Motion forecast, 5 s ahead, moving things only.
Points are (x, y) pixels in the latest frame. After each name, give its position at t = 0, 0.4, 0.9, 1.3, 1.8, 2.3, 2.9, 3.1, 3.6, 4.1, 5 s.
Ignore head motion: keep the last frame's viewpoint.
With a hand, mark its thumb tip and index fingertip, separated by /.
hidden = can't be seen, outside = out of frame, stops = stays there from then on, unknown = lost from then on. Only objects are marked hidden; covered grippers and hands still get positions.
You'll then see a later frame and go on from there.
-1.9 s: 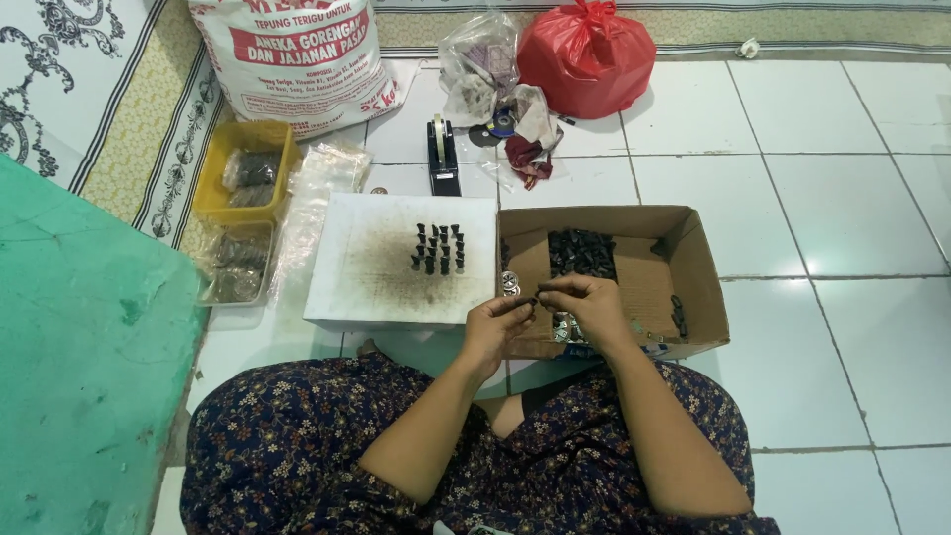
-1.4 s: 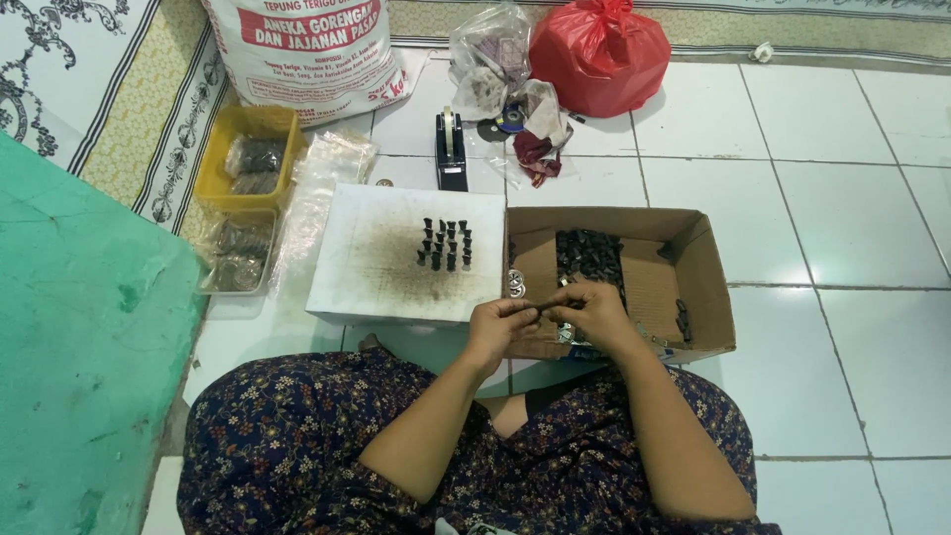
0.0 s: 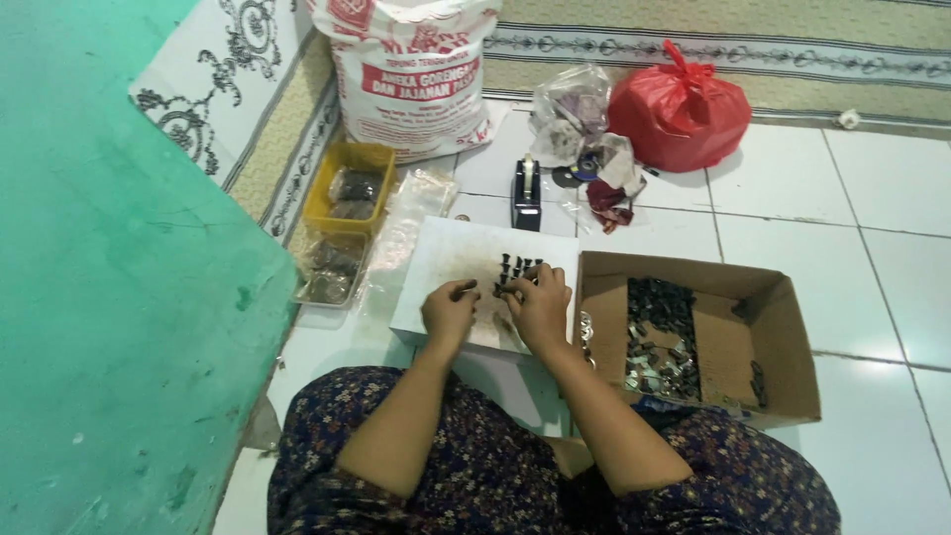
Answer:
small black clip: hidden hidden hidden hidden hidden (654, 299) (681, 292) (628, 300) (568, 323) (569, 337) (520, 269)
left hand: (474, 295)/(471, 284) (481, 289)/(482, 281) (507, 282)/(508, 267) (628, 320)/(632, 314) (639, 339)/(636, 332) (647, 312)/(647, 304) (651, 320)/(646, 313) (601, 318)/(593, 310) (562, 332)/(558, 326) (566, 344)/(563, 337) (515, 275)/(511, 268)
right hand: (506, 293)/(509, 293) (502, 294)/(503, 293) (588, 287)/(591, 278) (665, 317)/(662, 309) (643, 326)/(653, 324) (655, 297)/(654, 306) (673, 290)/(673, 292) (627, 302)/(630, 299) (573, 324)/(575, 319) (578, 350)/(577, 341) (522, 278)/(526, 273)

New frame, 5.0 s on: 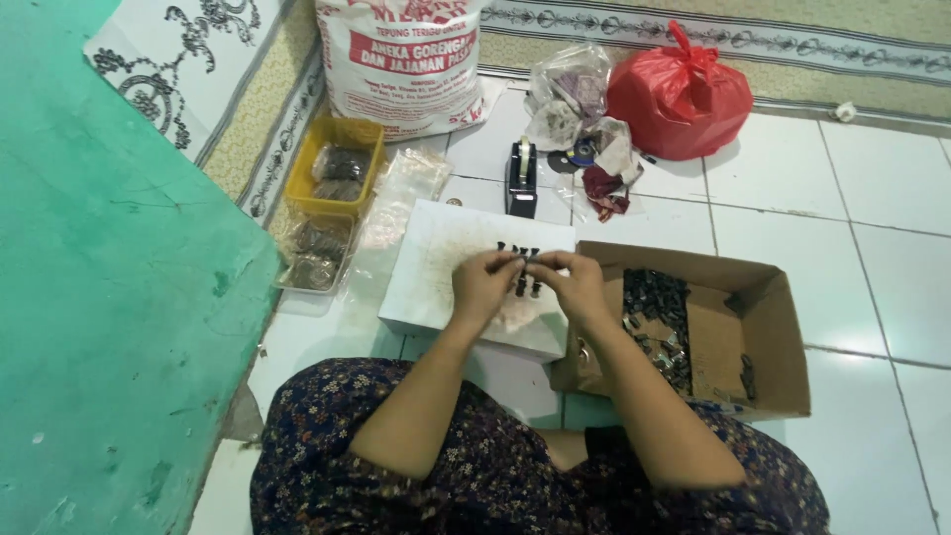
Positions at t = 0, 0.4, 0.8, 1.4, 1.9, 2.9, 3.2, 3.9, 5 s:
small black clip: (525, 262) (485, 242) (489, 240) stops
small black clip: hidden hidden hidden hidden hidden hidden hidden (705, 294) (630, 307)
left hand: (519, 267)/(515, 259) (476, 242)/(476, 221) (480, 240)/(480, 223) (645, 300)/(650, 292) (628, 334)/(626, 338) (619, 312)/(626, 301) (620, 312)/(626, 301) (663, 351)/(657, 337) (614, 328)/(609, 315)
right hand: (526, 271)/(531, 265) (497, 245)/(499, 243) (504, 240)/(505, 232) (687, 309)/(683, 302) (654, 323)/(658, 318) (648, 311)/(641, 305) (641, 310)/(635, 305) (711, 297)/(714, 292) (633, 313)/(638, 305)

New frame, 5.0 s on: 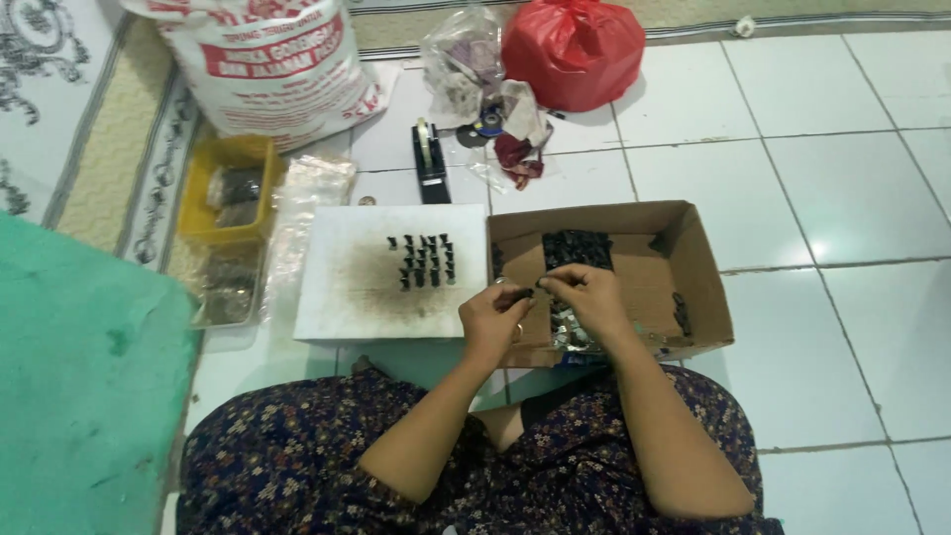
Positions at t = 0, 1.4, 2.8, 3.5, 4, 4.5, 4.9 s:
small black clip: (541, 282) (529, 322) (518, 323) (380, 242) (379, 242) (396, 250) (396, 250)
left hand: (529, 307)/(522, 295) (524, 331)/(520, 317) (515, 333)/(511, 321) (380, 258)/(380, 246) (377, 251)/(376, 241) (487, 252)/(489, 238) (572, 279)/(573, 276)
right hand: (544, 288)/(549, 278) (535, 325)/(537, 318) (526, 324)/(527, 319) (391, 244)/(390, 240) (392, 251)/(391, 246) (592, 250)/(594, 242) (595, 287)/(600, 279)

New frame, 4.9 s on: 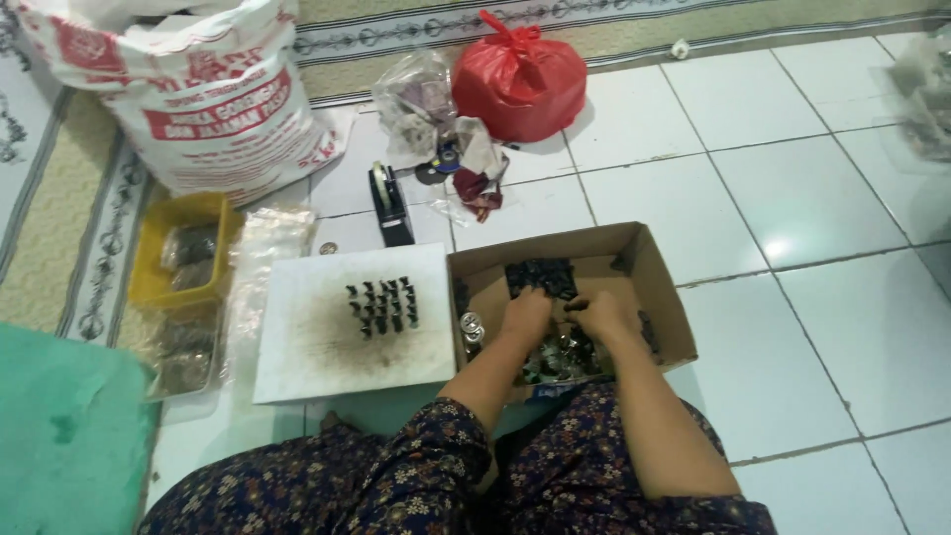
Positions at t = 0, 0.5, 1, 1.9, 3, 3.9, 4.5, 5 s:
small black clip: hidden (557, 297) (536, 304) (458, 364) (460, 362) (405, 346) (343, 311) (350, 314)
left hand: (542, 311)/(543, 308) (546, 299)/(542, 289) (536, 308)/(526, 305) (460, 372)/(455, 364) (465, 364)/(466, 353) (412, 344)/(406, 335) (360, 310)/(356, 306) (351, 306)/(350, 299)
right hand: (566, 318)/(570, 310) (560, 314)/(559, 298) (540, 305)/(538, 302) (471, 353)/(467, 354) (468, 350)/(471, 351) (424, 340)/(421, 333) (365, 310)/(362, 303) (377, 306)/(378, 304)

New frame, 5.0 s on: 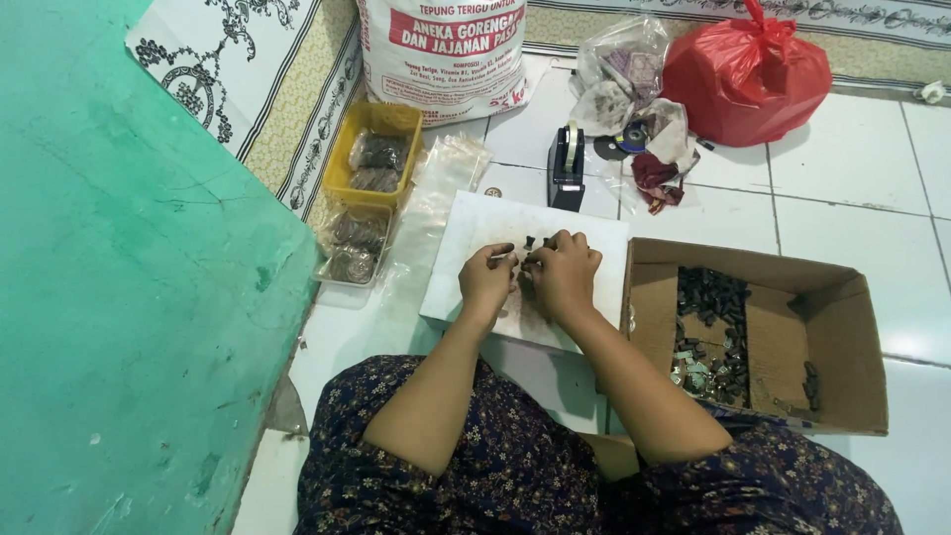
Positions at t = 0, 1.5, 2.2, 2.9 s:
left hand: (514, 257)/(510, 251) (675, 341)/(671, 341) (678, 345)/(680, 337) (691, 345)/(697, 337)
right hand: (533, 265)/(534, 264) (700, 328)/(702, 322) (712, 326)/(713, 336) (699, 336)/(695, 333)

